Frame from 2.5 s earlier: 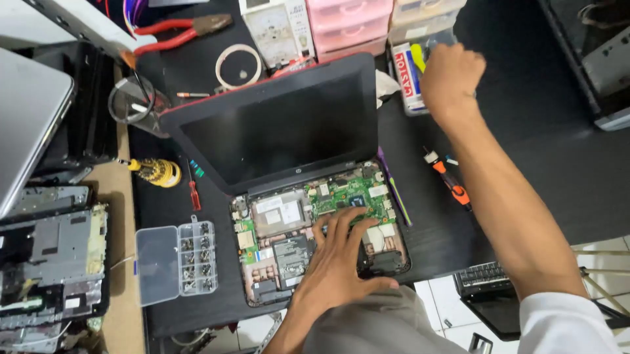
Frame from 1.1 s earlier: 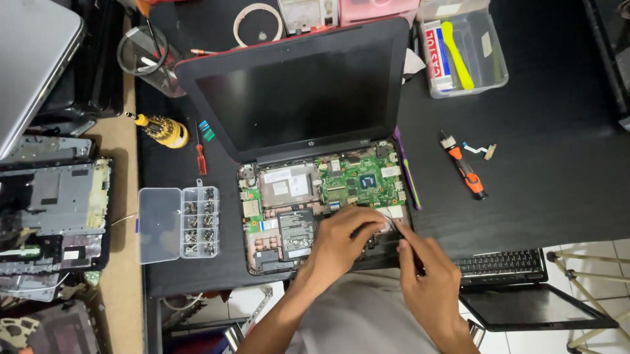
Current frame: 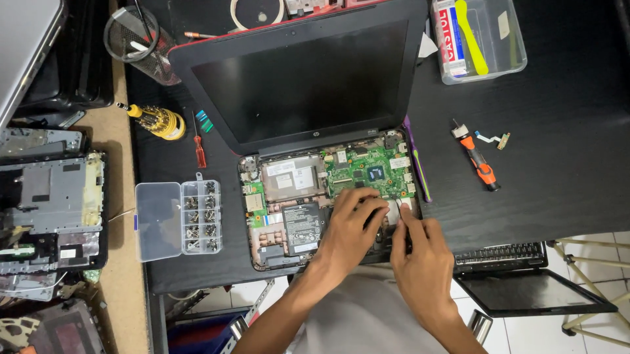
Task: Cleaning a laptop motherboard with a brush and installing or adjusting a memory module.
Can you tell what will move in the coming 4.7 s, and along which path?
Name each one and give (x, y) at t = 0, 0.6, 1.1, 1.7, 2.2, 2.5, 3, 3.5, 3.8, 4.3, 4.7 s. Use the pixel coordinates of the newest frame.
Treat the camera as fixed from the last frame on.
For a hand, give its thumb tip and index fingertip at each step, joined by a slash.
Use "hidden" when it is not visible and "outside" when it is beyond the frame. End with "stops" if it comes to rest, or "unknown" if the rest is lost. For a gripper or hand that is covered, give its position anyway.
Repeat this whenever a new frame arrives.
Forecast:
left hand: (385, 211)/(384, 203) (386, 210)/(386, 205) (387, 213)/(387, 206) (387, 254)/(387, 224) (385, 255)/(386, 223) (386, 253)/(386, 223) (387, 252)/(385, 221) (387, 249)/(384, 226) (385, 251)/(383, 226) stops

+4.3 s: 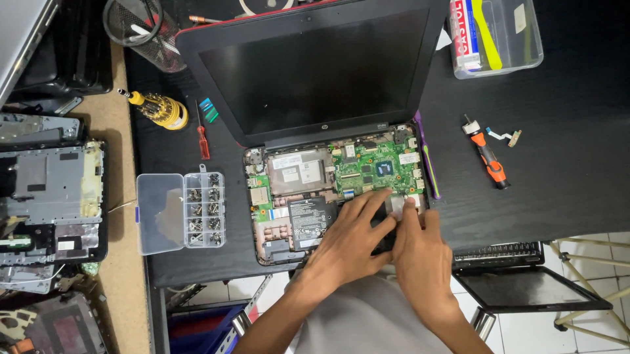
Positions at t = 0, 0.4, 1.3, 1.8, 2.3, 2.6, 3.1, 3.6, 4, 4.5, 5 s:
black tweezers: hidden hidden (429, 218) (437, 216) (438, 216) (436, 213) (438, 218) (440, 216) (440, 216) (445, 210) (449, 208)
right hand: (403, 222)/(409, 202) (407, 225)/(407, 204) (420, 215)/(419, 200) (425, 209)/(419, 197) (422, 208)/(421, 201) (414, 207)/(413, 198) (422, 210)/(419, 198) (422, 209)/(419, 200) (423, 210)/(418, 200) (426, 208)/(417, 198) (427, 206)/(416, 198)

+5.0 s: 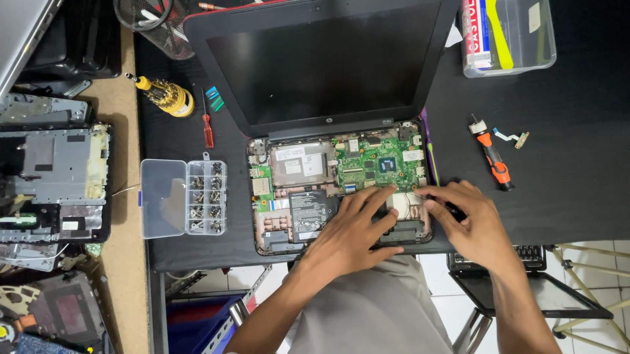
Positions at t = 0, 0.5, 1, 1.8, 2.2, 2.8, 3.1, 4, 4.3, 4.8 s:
black tweezers: (449, 206) (431, 193) hidden hidden hidden (430, 192) (441, 204) (446, 213) (428, 214) (417, 207)
left hand: (398, 248)/(394, 219) (400, 249)/(392, 221) (400, 246)/(391, 221) (400, 246)/(391, 221) (401, 249)/(392, 219) (404, 237)/(391, 219) (395, 196)/(402, 195) (404, 195)/(393, 200) (393, 202)/(394, 200) (385, 199)/(391, 194)
right hand: (427, 204)/(417, 195) (434, 194)/(420, 183) (418, 187)/(420, 185) (412, 183)/(414, 183) (420, 184)/(416, 181) (431, 187)/(426, 178) (425, 199)/(430, 194) (426, 197)/(448, 202) (408, 203)/(418, 202) (408, 197)/(409, 198)

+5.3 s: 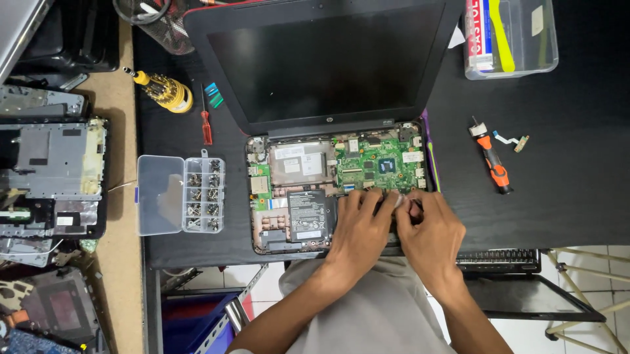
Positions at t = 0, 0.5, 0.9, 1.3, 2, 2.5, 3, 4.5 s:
black tweezers: (416, 208) (418, 209) (416, 206) (409, 202) (410, 195) (410, 194) (409, 192) (413, 201)

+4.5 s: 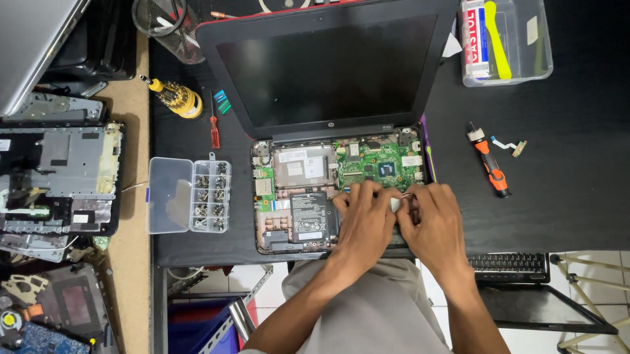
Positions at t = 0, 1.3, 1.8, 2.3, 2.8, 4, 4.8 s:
black tweezers: (412, 204) (412, 206) (413, 207) (414, 207) (415, 209) (438, 215) (431, 223)
left hand: (388, 207)/(397, 203) (387, 208)/(398, 202) (386, 207)/(397, 201) (386, 208)/(398, 199) (386, 208)/(396, 201) (384, 205)/(390, 207) (403, 218)/(399, 214)
right hand: (405, 200)/(408, 196) (407, 200)/(405, 195) (409, 200)/(404, 196) (409, 201)/(405, 196) (409, 200)/(405, 196) (429, 204)/(426, 202) (414, 214)/(415, 214)

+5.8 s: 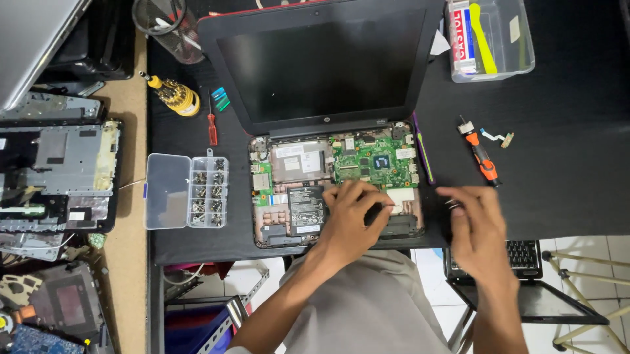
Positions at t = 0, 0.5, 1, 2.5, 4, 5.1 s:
black tweezers: (453, 205) (486, 159) (512, 64) (485, 46) stops
purple and green toothbrush: (422, 148) (422, 148) (422, 148) (422, 148) (455, 198) (439, 206)
left hand: (391, 207)/(388, 209) (386, 207)/(385, 204) (400, 216)/(402, 213) (403, 229)/(409, 219) (410, 240)/(413, 234) (407, 240)/(409, 237)
right hand: (461, 207)/(443, 190) (479, 162)/(487, 153) (505, 66)/(508, 46) (426, 159)/(434, 144) (465, 206)/(451, 194) (445, 211)/(432, 202)

